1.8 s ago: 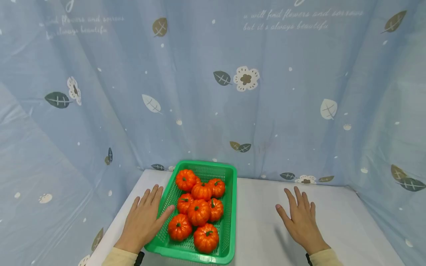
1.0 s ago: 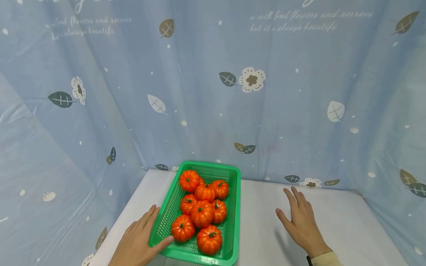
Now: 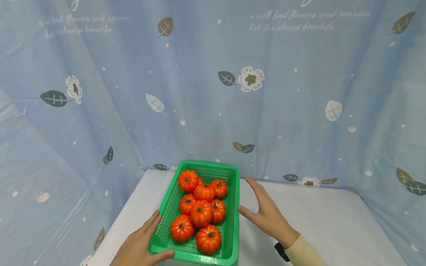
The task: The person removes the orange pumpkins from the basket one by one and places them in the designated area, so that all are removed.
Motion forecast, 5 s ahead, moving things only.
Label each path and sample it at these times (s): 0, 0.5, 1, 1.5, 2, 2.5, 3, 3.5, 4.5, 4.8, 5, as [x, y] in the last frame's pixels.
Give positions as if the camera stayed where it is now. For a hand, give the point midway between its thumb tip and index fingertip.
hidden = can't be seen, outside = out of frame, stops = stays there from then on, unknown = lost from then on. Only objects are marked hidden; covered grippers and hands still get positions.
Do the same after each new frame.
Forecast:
small orange pumpkin: [202, 213] [202, 213] [202, 213] [202, 213] [202, 213] [201, 214] [200, 215] [201, 215] [204, 202] [209, 196] [217, 191]
right hand: [241, 194] [226, 205] [207, 211] [199, 210] [196, 210] [196, 217] [196, 216] [196, 217] [200, 203] [206, 196] [214, 191]

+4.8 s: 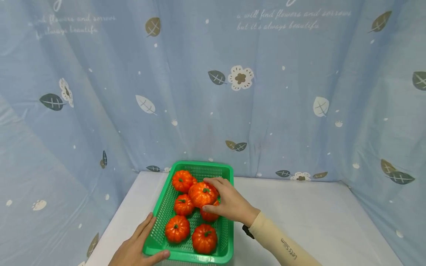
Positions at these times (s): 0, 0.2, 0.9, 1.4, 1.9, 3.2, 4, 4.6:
small orange pumpkin: [204, 195] [211, 190] [246, 174] [251, 185] [250, 191] stops
right hand: [200, 195] [208, 190] [245, 175] [250, 186] [251, 192] [249, 194] [251, 186] [237, 177]

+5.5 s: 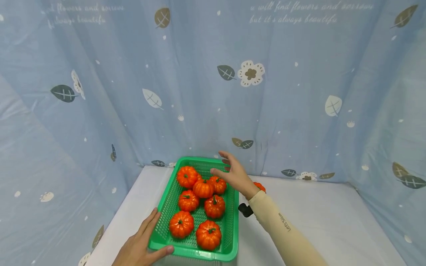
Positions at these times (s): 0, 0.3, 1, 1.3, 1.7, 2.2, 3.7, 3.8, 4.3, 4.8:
small orange pumpkin: [203, 188] [203, 188] [203, 188] [203, 188] [203, 189] [203, 188] [209, 178] [212, 178] [232, 180] [247, 185]
right hand: [213, 162] [207, 166] [199, 180] [199, 183] [199, 184] [199, 185] [203, 180] [206, 178] [227, 181] [243, 185]

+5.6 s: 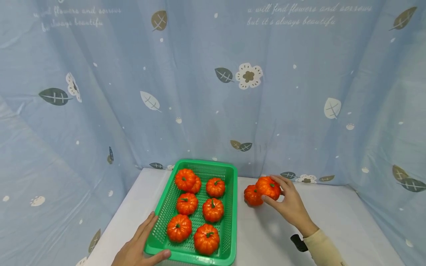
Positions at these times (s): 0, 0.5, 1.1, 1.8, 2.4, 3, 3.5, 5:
small orange pumpkin: [268, 188] [275, 194] [277, 196] [276, 197] stops
right hand: [266, 189] [273, 192] [276, 196] [275, 197] [273, 200] [274, 200] [278, 184] [194, 170]

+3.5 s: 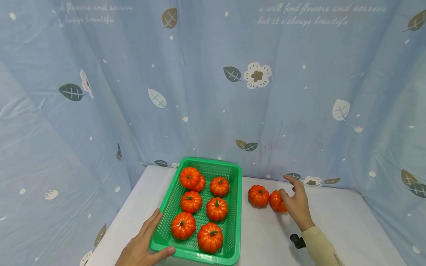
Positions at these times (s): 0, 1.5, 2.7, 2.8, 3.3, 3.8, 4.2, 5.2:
small orange pumpkin: [190, 177] [190, 177] [190, 177] [190, 177] [190, 178] [188, 183] [189, 182] [212, 182]
right hand: [283, 185] [200, 168] [186, 177] [186, 178] [185, 180] [184, 184] [185, 183] [208, 183]

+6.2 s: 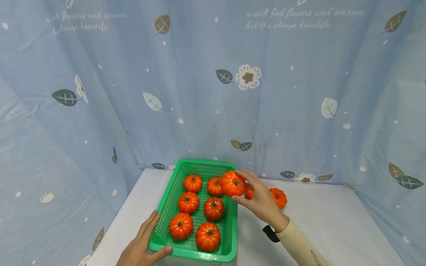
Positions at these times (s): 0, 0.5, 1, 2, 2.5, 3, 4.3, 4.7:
small orange pumpkin: [233, 185] [249, 183] [266, 178] [298, 188] [302, 195] [301, 200] stops
right hand: [232, 186] [249, 185] [267, 180] [299, 189] [304, 196] [304, 201] [302, 192] [286, 187]

